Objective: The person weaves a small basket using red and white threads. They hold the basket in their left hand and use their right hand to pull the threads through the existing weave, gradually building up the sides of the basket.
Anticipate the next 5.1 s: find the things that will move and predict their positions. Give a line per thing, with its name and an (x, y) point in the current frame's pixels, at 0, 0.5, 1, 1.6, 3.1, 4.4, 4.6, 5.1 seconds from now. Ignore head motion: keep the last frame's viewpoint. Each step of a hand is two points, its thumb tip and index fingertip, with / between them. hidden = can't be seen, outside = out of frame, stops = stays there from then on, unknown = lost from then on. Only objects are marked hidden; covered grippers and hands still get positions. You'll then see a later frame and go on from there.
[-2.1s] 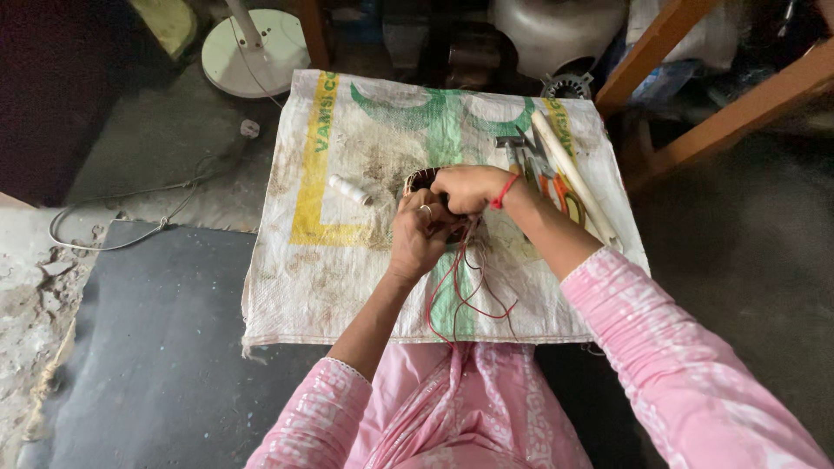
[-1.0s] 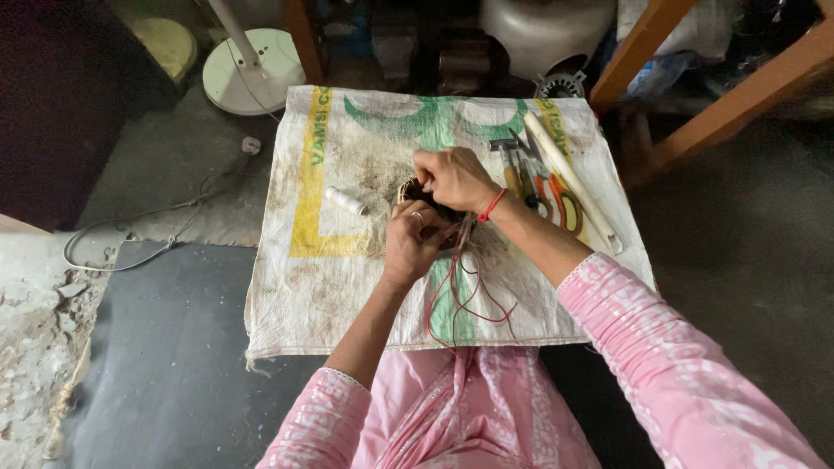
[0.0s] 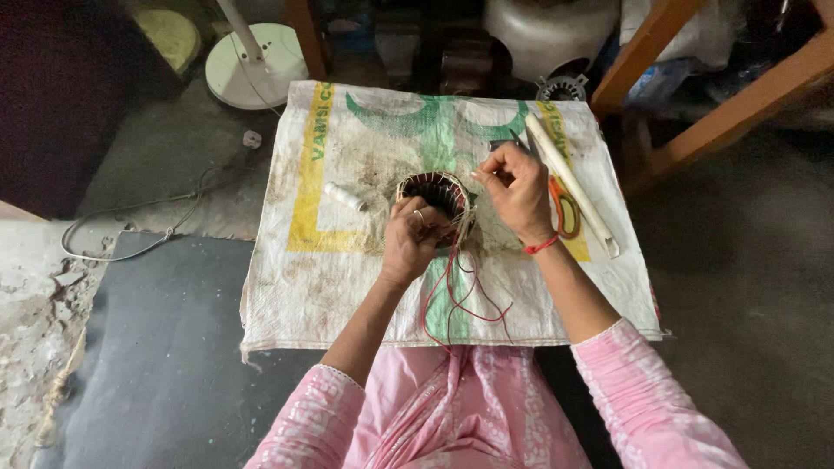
white thread: (472, 182) (466, 189) (466, 189) (463, 208) (492, 267) (469, 225) (469, 225) (459, 217)
right hand: (476, 167)/(486, 172) (464, 187)/(475, 183) (464, 184)/(474, 181) (466, 201)/(474, 195) (531, 265)/(486, 262) (558, 265)/(567, 229) (501, 233)/(515, 202) (479, 203)/(471, 221)

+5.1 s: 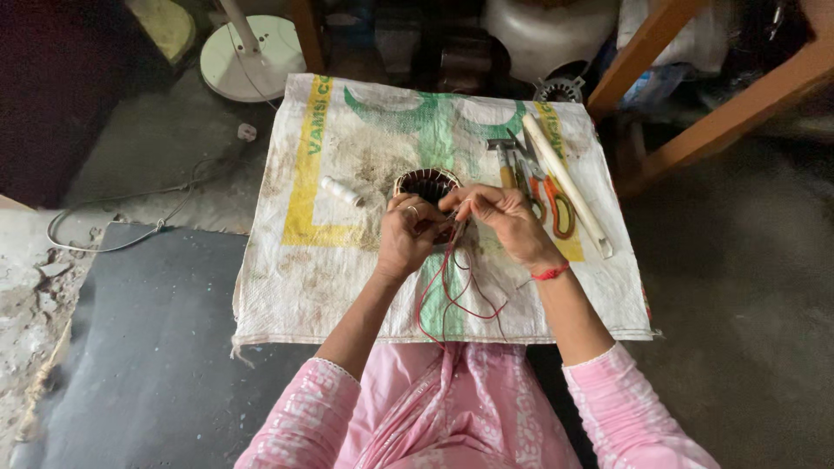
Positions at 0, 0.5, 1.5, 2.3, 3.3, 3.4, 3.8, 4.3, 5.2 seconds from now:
white thread: (457, 216) (459, 198) (461, 201) (470, 227) (465, 224) (464, 223) (457, 214) (453, 216) (463, 236)
left hand: (442, 226)/(439, 221) (450, 227)/(440, 223) (457, 240)/(457, 224) (444, 238)/(450, 228) (448, 239)/(452, 228) (446, 240)/(450, 229) (452, 233)/(450, 227) stops
right hand: (478, 203)/(469, 221) (451, 168)/(453, 189) (457, 167)/(458, 188) (491, 214)/(477, 228) (465, 236)/(465, 255) (469, 239)/(464, 253) (454, 210)/(466, 226) (455, 212)/(462, 227) (468, 239)/(478, 259)

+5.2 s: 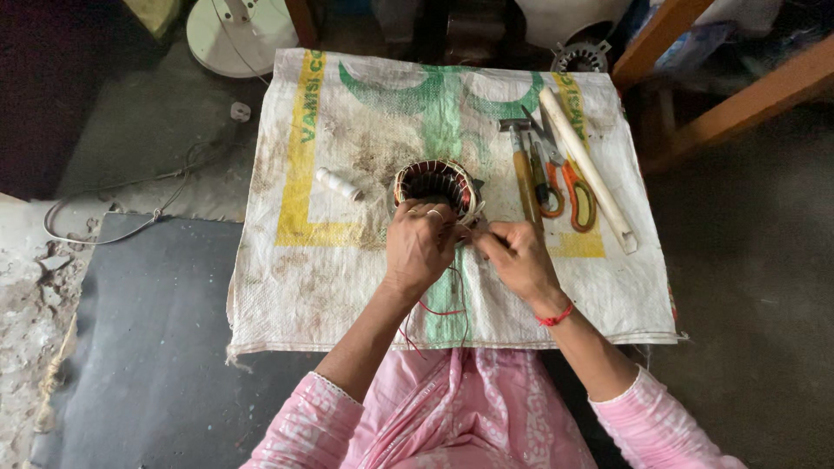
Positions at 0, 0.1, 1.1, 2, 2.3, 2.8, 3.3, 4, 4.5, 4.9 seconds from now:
white thread: (470, 231) (471, 230) (472, 216) (493, 249) (499, 257) (482, 251) (498, 262) (482, 265) (497, 280) (497, 275)
right hand: (476, 236)/(486, 257) (475, 235)/(484, 258) (476, 215)/(487, 225) (582, 210)/(592, 196) (518, 258)/(515, 251) (488, 251)/(486, 246) (520, 256)/(514, 252) (489, 263)/(472, 245) (518, 285)/(511, 260) (507, 271)/(511, 265)

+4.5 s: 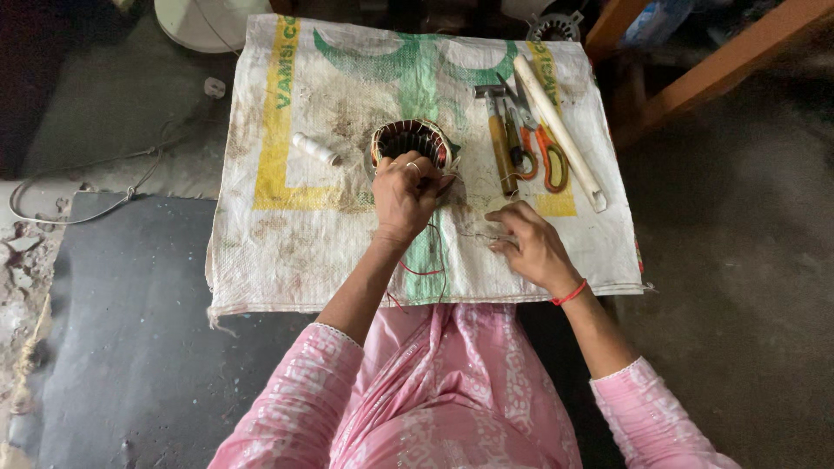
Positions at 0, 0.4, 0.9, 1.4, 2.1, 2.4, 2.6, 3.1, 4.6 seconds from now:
white thread: (474, 236) (475, 233) (485, 244) (489, 252) (489, 244) (466, 205) (467, 199) (464, 201) (481, 204)
right hand: (496, 245)/(489, 221) (486, 234)/(489, 228) (496, 241)/(500, 244) (556, 223)/(551, 209) (501, 251)/(505, 253) (473, 211)/(478, 210) (469, 206)/(475, 210) (466, 207)/(474, 210) (487, 189)/(488, 193)

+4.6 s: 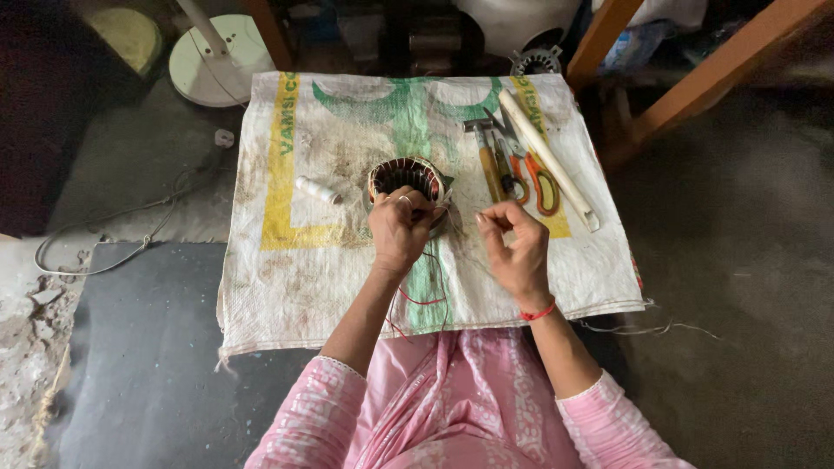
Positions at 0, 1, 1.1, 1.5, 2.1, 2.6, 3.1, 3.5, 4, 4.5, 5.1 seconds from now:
white thread: (473, 232) (433, 229) (433, 230) (435, 229) (452, 245) (442, 237) (439, 237) (437, 234) (440, 235) (439, 233) (442, 228)
right hand: (481, 216)/(483, 220) (422, 262)/(405, 242) (424, 264)/(404, 240) (427, 266)/(401, 232) (457, 250)/(462, 248) (445, 245)/(452, 242) (442, 243)/(447, 241) (441, 242)/(445, 238) (446, 243)/(448, 241) (443, 240)/(448, 239) (449, 237)/(451, 235)

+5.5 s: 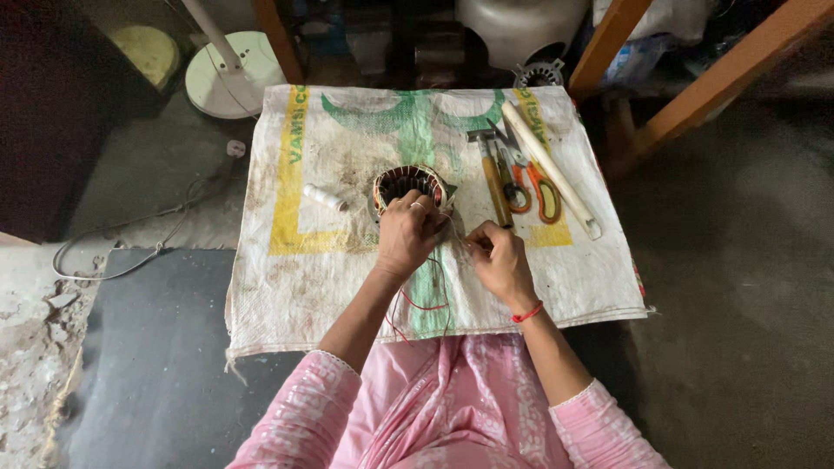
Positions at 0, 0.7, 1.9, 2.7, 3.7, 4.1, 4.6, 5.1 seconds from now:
white thread: (459, 237) (437, 201) (433, 189) (434, 194) (439, 207) (442, 217) stops
left hand: (439, 222)/(429, 218) (423, 188)/(413, 185) (421, 175)/(412, 175) (424, 182)/(413, 180) (432, 206)/(426, 201) (431, 216)/(428, 216) stops
right hand: (475, 244)/(472, 239) (451, 211)/(455, 208) (443, 195)/(448, 196) (441, 203)/(446, 206) (438, 221)/(439, 218) (437, 243)/(431, 228) (441, 229)/(448, 230) (439, 232)/(438, 231)

